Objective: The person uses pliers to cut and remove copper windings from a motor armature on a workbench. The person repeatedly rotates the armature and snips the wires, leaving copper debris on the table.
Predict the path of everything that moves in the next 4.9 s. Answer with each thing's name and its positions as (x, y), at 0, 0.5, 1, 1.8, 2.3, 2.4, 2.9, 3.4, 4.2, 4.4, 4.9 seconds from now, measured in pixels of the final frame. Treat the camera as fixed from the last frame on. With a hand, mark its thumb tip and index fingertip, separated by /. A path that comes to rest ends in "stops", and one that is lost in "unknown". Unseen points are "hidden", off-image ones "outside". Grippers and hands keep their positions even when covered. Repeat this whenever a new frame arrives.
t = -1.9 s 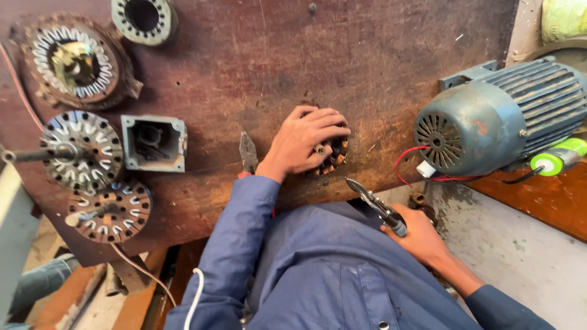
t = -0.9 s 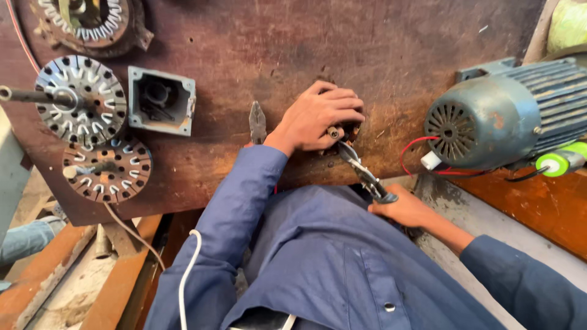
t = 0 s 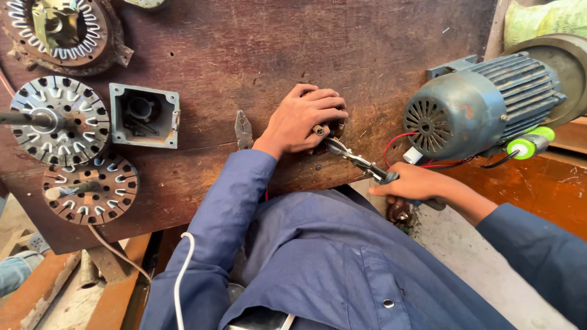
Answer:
copper-wound motor armature: (325, 127) (319, 120) (309, 123) (300, 121) (309, 123) (302, 123) (301, 123) (311, 123) (315, 120) (313, 121) (315, 115)
grey-handled metal snips: (370, 168) (364, 162) (351, 162) (339, 155) (342, 162) (331, 157) (328, 159) (352, 168) (346, 163) (352, 165) (337, 153)
left hand: (325, 130)/(343, 113) (323, 116)/(335, 94) (313, 119)/(330, 87) (312, 103)/(322, 87) (322, 118)/(333, 97) (316, 114)/(327, 96) (308, 114)/(321, 96) (323, 116)/(333, 99) (326, 123)/(333, 102) (325, 119)/(333, 100) (329, 115)/(334, 97)
right hand: (373, 193)/(392, 202) (359, 187)/(375, 188) (365, 186)/(379, 184) (338, 172)/(342, 203) (347, 183)/(356, 177) (340, 189)/(351, 189) (339, 176)/(350, 174) (347, 198)/(362, 210) (350, 185)/(369, 191) (343, 187)/(366, 200) (334, 167)/(349, 167)

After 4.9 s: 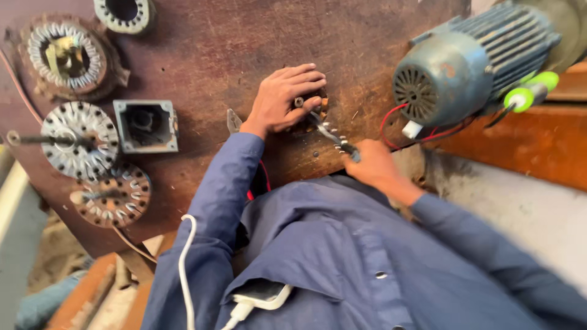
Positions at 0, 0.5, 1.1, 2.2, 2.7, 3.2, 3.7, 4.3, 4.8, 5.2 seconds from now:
copper-wound motor armature: (307, 105) (298, 122) (310, 126) (315, 128) (308, 129) (305, 129) (307, 120) (306, 122) (308, 123) (302, 120)
grey-handled metal snips: (338, 140) (354, 162) (367, 156) (357, 165) (349, 169) (350, 167) (345, 156) (357, 151) (346, 159) (359, 155)
left hand: (320, 103)/(323, 85) (310, 112)/(315, 102) (324, 113)/(321, 103) (321, 129)/(327, 112) (310, 131)/(322, 110) (311, 125)/(321, 109) (310, 113)/(319, 97) (310, 117)/(321, 99) (311, 120)/(324, 99) (307, 115)/(318, 91)
right hand: (337, 154)/(352, 152) (357, 183)/(373, 188) (379, 180)/(403, 188) (367, 189)/(384, 192) (355, 182)/(364, 185) (347, 193)/(361, 199) (352, 175)/(363, 179) (373, 173)/(401, 169) (349, 179)/(366, 181) (358, 181)/(366, 176)

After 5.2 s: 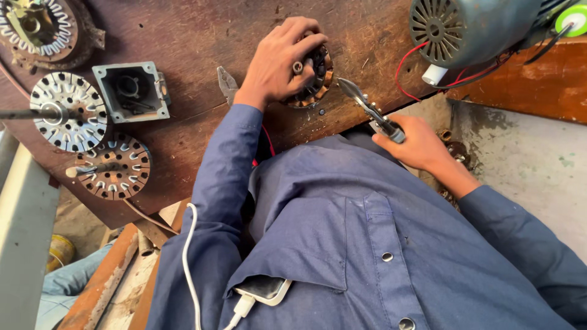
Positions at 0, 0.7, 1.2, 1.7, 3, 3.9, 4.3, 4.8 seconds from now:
copper-wound motor armature: (306, 75) (305, 77) (304, 75) (303, 71) (313, 74) (312, 68) (316, 65) (319, 64)
grey-handled metal snips: (372, 111) (365, 125) (347, 127) (339, 123) (366, 119) (375, 111) (383, 96) (381, 102)
left hand: (311, 68)/(322, 38) (308, 75)/(318, 52) (309, 71)/(316, 46) (306, 68)/(313, 41) (315, 72)/(324, 45) (317, 65)/(326, 40) (323, 62)/(327, 32) (324, 61)/(331, 32)
right hand: (371, 139)/(381, 133) (365, 146)/(387, 163) (348, 146)/(368, 157) (340, 147)/(359, 151) (367, 141)/(393, 140) (387, 154)/(382, 137) (400, 119)/(417, 116) (389, 125)/(410, 125)

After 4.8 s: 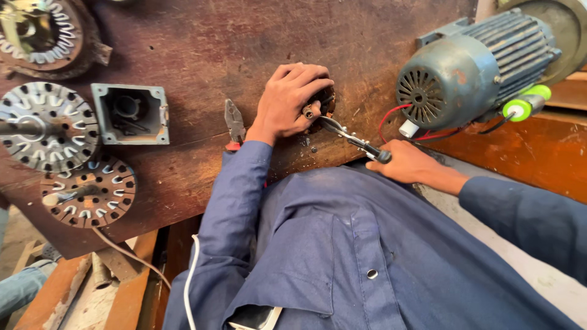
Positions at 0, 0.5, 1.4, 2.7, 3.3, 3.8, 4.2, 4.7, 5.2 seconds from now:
copper-wound motor armature: (314, 105) (311, 104) (305, 99) (308, 98) (310, 102) (312, 93) stops
grey-handled metal snips: (360, 143) (357, 144) (363, 136) (364, 136) (364, 141) (354, 129) (352, 130) (342, 140) (345, 142)
left hand: (318, 103)/(327, 79) (317, 102)/(326, 78) (311, 96)/(315, 68) (309, 93)/(323, 71) (312, 99)/(325, 73) (308, 96)/(325, 69) (306, 93)/(325, 68) (314, 94)/(333, 74) (316, 88)/(335, 69)
right hand: (365, 165)/(383, 166) (358, 167)/(376, 177) (365, 167)/(373, 158) (362, 153)/(383, 172) (364, 159)/(390, 185) (355, 154)/(381, 158) (352, 160)/(367, 165) (347, 161)/(356, 167) (334, 168)/(345, 174)

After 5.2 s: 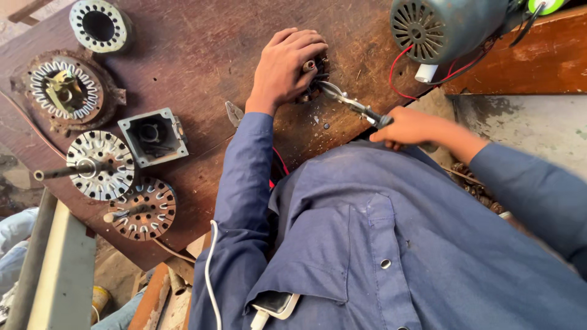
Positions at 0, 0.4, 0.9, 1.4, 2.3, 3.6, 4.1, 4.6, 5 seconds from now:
copper-wound motor armature: (310, 73) (311, 73) (306, 73) (305, 73) (303, 66) (302, 59) (305, 60) (301, 58) (298, 55)
grey-handled metal snips: (362, 110) (363, 106) (365, 103) (368, 94) (357, 102) (349, 105) (348, 113) (343, 111) (346, 103)
left hand: (315, 67)/(326, 41) (312, 69)/(325, 42) (309, 68)/(321, 43) (310, 61)/(316, 40) (320, 97)/(300, 30) (327, 76)/(282, 35) (336, 80)/(290, 32) (332, 78)/(280, 26) (326, 77)/(277, 26)
right hand: (357, 139)/(374, 143) (365, 132)/(386, 132) (368, 130)/(392, 132) (373, 111)/(406, 106) (362, 123)/(374, 142) (347, 111)/(361, 152) (335, 131)/(352, 146) (334, 131)/(346, 150) (341, 124)/(346, 149)

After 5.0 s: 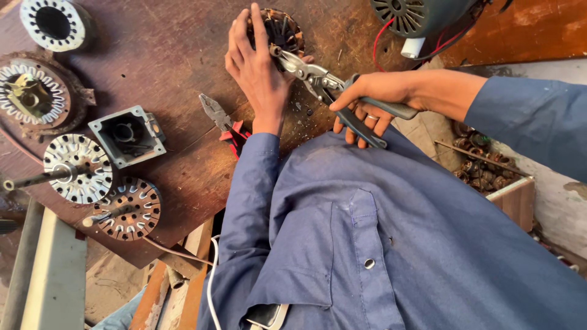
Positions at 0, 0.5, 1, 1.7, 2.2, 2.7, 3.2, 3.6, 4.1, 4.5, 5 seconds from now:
copper-wound motor armature: (278, 38) (282, 40) (273, 43) (270, 57) (271, 58) (274, 59) (270, 60) (271, 60) (276, 64) (281, 65) (282, 65)
grey-handled metal snips: (328, 86) (332, 95) (348, 96) (340, 88) (340, 90) (346, 86) (342, 91) (350, 90) (349, 86) (350, 87) (354, 87)
left hand: (310, 60)/(251, 8) (316, 59)/(262, 7) (301, 66)/outside (283, 103)/(273, 17) (284, 103)/(277, 18) (286, 103)/(279, 21) (290, 62)/(276, 28) (284, 59)/(278, 28) (276, 62)/(275, 22) (285, 68)/(287, 34) (286, 65)/(293, 35)
right hand: (324, 109)/(333, 135) (309, 114)/(331, 134) (344, 123)/(351, 133) (345, 112)/(338, 126) (353, 118)/(341, 127) (356, 113)/(345, 126) (357, 117)/(359, 111) (358, 118)/(362, 114) (356, 109)/(361, 119) (353, 110)/(362, 119) (358, 110)/(364, 114)

